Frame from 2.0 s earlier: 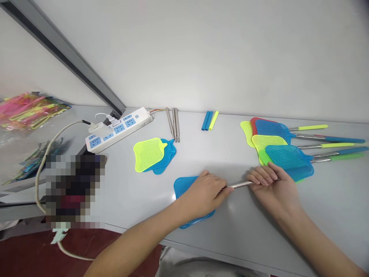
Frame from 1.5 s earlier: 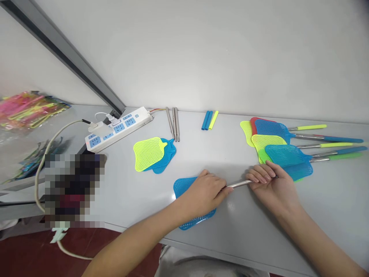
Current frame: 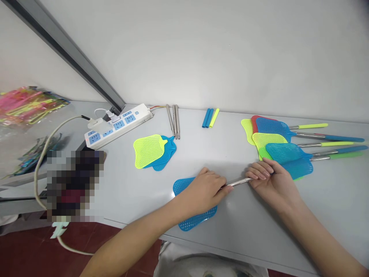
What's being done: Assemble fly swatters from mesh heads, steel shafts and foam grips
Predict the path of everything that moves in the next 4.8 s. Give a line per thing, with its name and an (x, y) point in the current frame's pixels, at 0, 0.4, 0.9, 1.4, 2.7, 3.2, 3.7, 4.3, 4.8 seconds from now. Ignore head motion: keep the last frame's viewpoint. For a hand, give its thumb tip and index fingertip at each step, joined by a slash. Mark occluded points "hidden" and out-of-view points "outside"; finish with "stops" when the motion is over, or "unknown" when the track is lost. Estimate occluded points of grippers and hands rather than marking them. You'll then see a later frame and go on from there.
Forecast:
blue fly swatter with steel shaft: (231, 185) (231, 185) (231, 185) (231, 185) (231, 186) (231, 185) (233, 189) (234, 194) (235, 191)
left hand: (233, 188)/(222, 195) (233, 189)/(222, 195) (233, 189)/(222, 195) (233, 189)/(222, 195) (233, 190)/(222, 194) (233, 189)/(222, 195) (231, 190)/(223, 199) (233, 193)/(221, 206) (235, 192)/(223, 204)
right hand: (263, 158)/(273, 172) (263, 159)/(273, 172) (263, 159)/(273, 172) (262, 159)/(272, 172) (262, 160)/(272, 172) (262, 159)/(273, 172) (267, 163)/(277, 181) (264, 169)/(271, 190) (261, 165)/(270, 184)

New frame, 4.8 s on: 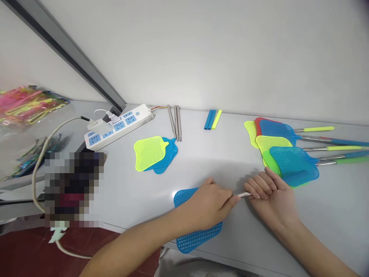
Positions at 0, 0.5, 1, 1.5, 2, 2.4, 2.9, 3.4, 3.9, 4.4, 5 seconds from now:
left hand: (239, 199)/(226, 210) (238, 200)/(226, 207) (237, 199)/(226, 207) (237, 200)/(226, 206) (237, 201)/(225, 208) (239, 206)/(227, 212) (240, 205)/(226, 211) (242, 202)/(227, 208) (241, 198)/(231, 199) (239, 194)/(233, 194) (238, 193)/(231, 196)
right hand: (265, 169)/(275, 190) (270, 166)/(279, 182) (276, 164)/(286, 180) (281, 168)/(287, 188) (280, 170)/(285, 192) (268, 176)/(274, 198) (264, 173)/(271, 195) (264, 167)/(273, 188) (268, 164)/(279, 183) stops

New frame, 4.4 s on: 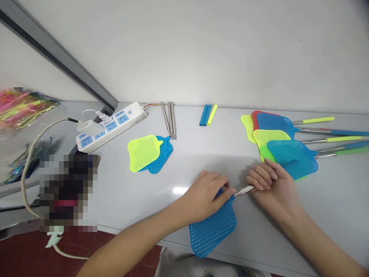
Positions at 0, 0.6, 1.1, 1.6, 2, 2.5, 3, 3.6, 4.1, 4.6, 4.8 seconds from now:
blue fly swatter with steel shaft: (235, 195) (235, 195) (238, 187) (241, 183) (240, 182) (240, 182) (240, 185) (237, 186) (238, 186) (242, 183) (246, 176)
left hand: (235, 192)/(230, 192) (235, 191)/(228, 194) (221, 172)/(223, 170) (199, 157)/(199, 153) (202, 157)/(201, 153) (199, 155)/(199, 154) (200, 155)/(202, 158) (201, 156)/(201, 160) (201, 157)/(202, 162) (202, 156)/(206, 159) (210, 160)/(216, 162)
right hand: (266, 160)/(276, 179) (267, 159)/(278, 177) (275, 156)/(286, 172) (279, 157)/(290, 172) (279, 157)/(289, 172) (280, 157)/(289, 173) (277, 157)/(287, 172) (275, 158)/(285, 176) (276, 159)/(285, 177) (280, 158)/(289, 173) (289, 157)/(298, 173)

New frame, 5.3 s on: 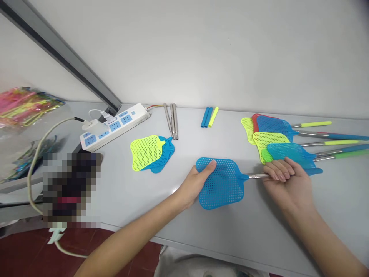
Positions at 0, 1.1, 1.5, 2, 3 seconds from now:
left hand: (215, 161)/(223, 167) (216, 163)/(223, 167) (216, 163)/(224, 167) (215, 161)/(223, 164) (211, 155)/(219, 159)
right hand: (285, 160)/(293, 175) (280, 159)/(291, 172) (280, 158)/(290, 172) (279, 158)/(287, 170) (275, 155)/(264, 153)

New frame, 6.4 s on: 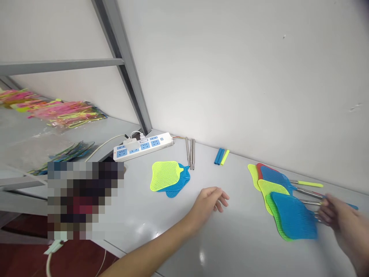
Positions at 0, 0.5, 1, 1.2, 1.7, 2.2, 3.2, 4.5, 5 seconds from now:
steel shaft: (194, 155) (194, 155) (194, 155) (195, 154) (201, 159) (202, 160) (206, 167) (211, 182) (212, 184)
left hand: (222, 188)/(229, 201) (202, 174)/(201, 166) (203, 176)/(201, 170) (203, 175)/(202, 172) (198, 173)/(203, 176) (200, 172)/(203, 173) (204, 176)/(202, 181) (216, 182)/(212, 194) (216, 182)/(211, 195)

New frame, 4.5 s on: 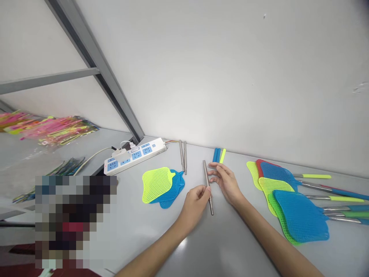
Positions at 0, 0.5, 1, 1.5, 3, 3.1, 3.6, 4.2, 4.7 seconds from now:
steel shaft: (208, 187) (208, 189) (206, 186) (207, 186) (212, 180) (212, 180) (213, 186) (216, 190) (215, 190)
blue foam grip: (215, 156) (214, 157) (203, 165) (198, 172) (223, 165) (225, 166) (223, 162) (226, 164) (227, 167)
left hand: (211, 187)/(209, 201) (211, 188)/(208, 202) (209, 186)/(207, 200) (208, 186)/(206, 200) (212, 191)/(216, 191) (211, 188)/(214, 193) (214, 192)/(217, 199) (216, 195)/(219, 203) (215, 195)/(219, 203)
right hand: (218, 166)/(211, 165) (214, 169)/(209, 164) (213, 168)/(208, 164) (205, 172)/(203, 168) (227, 160)/(226, 157) (228, 160)/(227, 157) (229, 159)/(228, 158) (230, 158)/(228, 158) (229, 161)/(228, 155)

